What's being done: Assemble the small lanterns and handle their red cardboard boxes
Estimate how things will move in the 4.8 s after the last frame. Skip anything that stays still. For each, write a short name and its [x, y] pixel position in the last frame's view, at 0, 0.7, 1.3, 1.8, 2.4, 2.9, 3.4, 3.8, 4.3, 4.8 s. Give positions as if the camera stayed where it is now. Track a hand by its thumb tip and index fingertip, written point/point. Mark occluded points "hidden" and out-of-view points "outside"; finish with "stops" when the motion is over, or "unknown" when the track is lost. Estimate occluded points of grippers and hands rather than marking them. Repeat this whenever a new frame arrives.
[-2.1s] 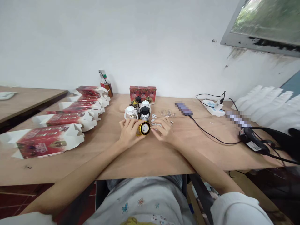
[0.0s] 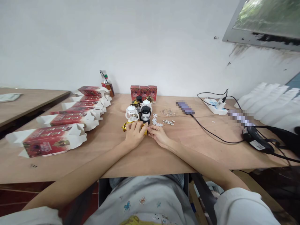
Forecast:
left hand: [145, 129]/[147, 124] [142, 128]/[142, 118] [145, 131]/[145, 120] [145, 131]/[145, 121] stops
right hand: [147, 128]/[148, 130] [155, 118]/[157, 122] [158, 121]/[159, 123] [159, 120]/[158, 120] [147, 129]/[147, 131] [146, 129]/[148, 130] [146, 129]/[148, 131] [146, 129]/[148, 131] [146, 129]/[147, 131] [147, 129]/[146, 129]

